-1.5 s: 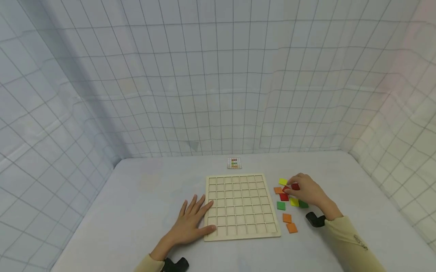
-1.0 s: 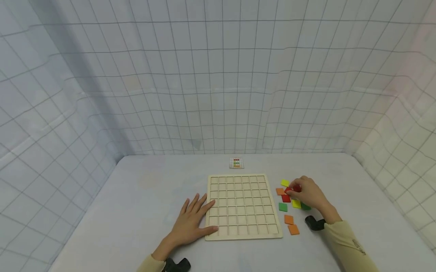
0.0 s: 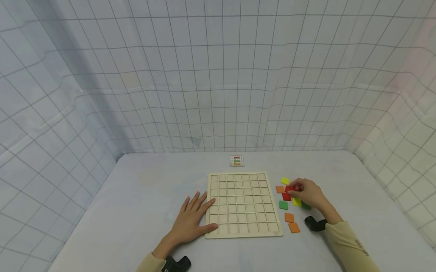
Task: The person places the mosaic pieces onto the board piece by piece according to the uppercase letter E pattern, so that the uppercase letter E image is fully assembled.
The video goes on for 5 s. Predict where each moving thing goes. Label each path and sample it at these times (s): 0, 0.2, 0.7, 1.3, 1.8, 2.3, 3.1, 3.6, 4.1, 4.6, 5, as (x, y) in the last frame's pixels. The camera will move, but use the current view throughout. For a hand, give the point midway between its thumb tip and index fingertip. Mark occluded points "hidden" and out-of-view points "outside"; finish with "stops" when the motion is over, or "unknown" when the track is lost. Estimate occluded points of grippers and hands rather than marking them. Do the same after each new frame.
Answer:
red square mosaic tile: (290, 189) (289, 190) (289, 189) (282, 185) (255, 185) (235, 187) (231, 184) stops
right hand: (281, 190) (281, 190) (282, 190) (273, 185) (247, 187) (229, 186) (226, 183) (227, 184) (230, 186) (254, 188) (271, 191)

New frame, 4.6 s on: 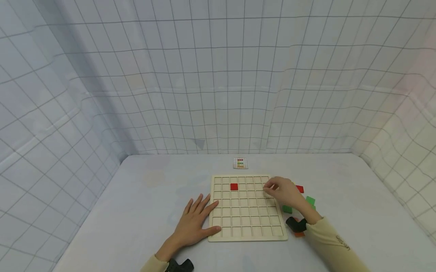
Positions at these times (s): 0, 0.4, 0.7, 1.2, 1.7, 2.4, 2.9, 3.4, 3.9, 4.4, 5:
red square mosaic tile: (290, 200) (290, 200) (290, 200) (290, 199) (291, 199) (291, 199) (288, 198) (269, 192) (250, 186) (243, 186) (243, 186)
right hand: (257, 190) (275, 193) (281, 197) (284, 201) (284, 202) (285, 199) (283, 198) (263, 192) (241, 186) (235, 185) (237, 185)

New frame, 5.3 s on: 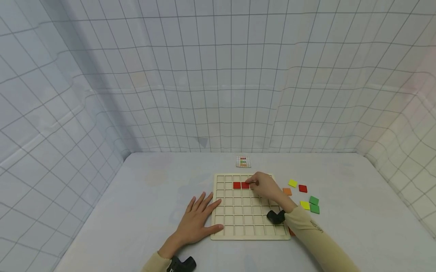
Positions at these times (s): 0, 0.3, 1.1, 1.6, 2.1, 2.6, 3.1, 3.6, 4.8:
red square mosaic tile: (302, 188) (302, 188) (302, 188) (302, 188) (302, 190) (302, 191) (301, 190) (284, 189) (254, 185)
right hand: (241, 184) (243, 187) (282, 186) (296, 189) (296, 193) (294, 193) (292, 192) (276, 190) (248, 183)

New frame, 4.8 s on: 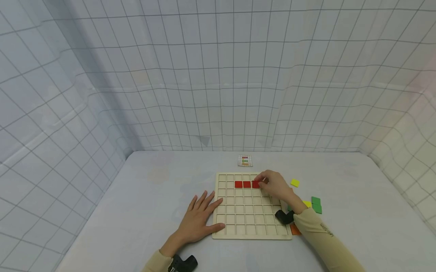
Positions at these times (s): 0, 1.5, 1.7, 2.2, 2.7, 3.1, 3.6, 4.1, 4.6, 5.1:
yellow square mosaic tile: (295, 183) (295, 183) (295, 183) (295, 183) (295, 184) (297, 187) (298, 192) (298, 194) (279, 190) (251, 193)
right hand: (250, 183) (252, 193) (257, 194) (281, 183) (286, 185) (289, 188) (290, 195) (290, 194) (270, 191) (245, 194)

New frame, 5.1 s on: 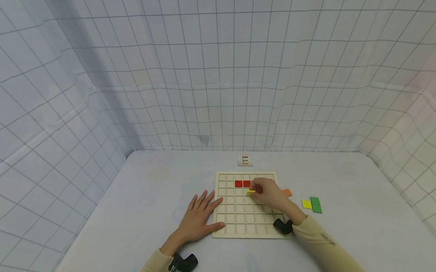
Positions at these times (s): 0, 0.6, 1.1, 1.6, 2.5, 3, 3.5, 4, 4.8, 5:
yellow square mosaic tile: (251, 193) (239, 192) stops
green square mosaic tile: (292, 208) (292, 208) (292, 208) (292, 208) (292, 208) (292, 208) (292, 205) (293, 205) (291, 202) (282, 200)
right hand: (245, 193) (233, 192) (234, 190) (235, 193) (276, 201) (283, 207) (282, 206) (282, 206) (279, 203) (271, 202)

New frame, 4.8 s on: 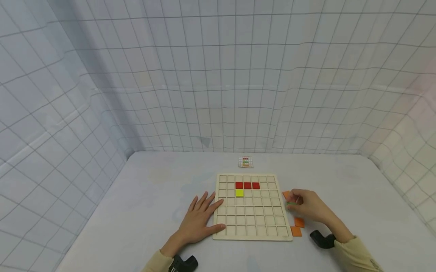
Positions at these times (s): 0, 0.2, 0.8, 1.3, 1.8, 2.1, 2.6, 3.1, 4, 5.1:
green square mosaic tile: (291, 203) (282, 201) (247, 201) (240, 201) stops
green square mosaic tile: (315, 202) (315, 202) (315, 202) (315, 202) (315, 202) (315, 202) (315, 202) (315, 202) (314, 201) (305, 197)
right hand: (280, 205) (271, 203) (240, 201) (234, 200) (235, 200) (236, 201) (240, 206) (278, 200) (306, 201) (298, 198)

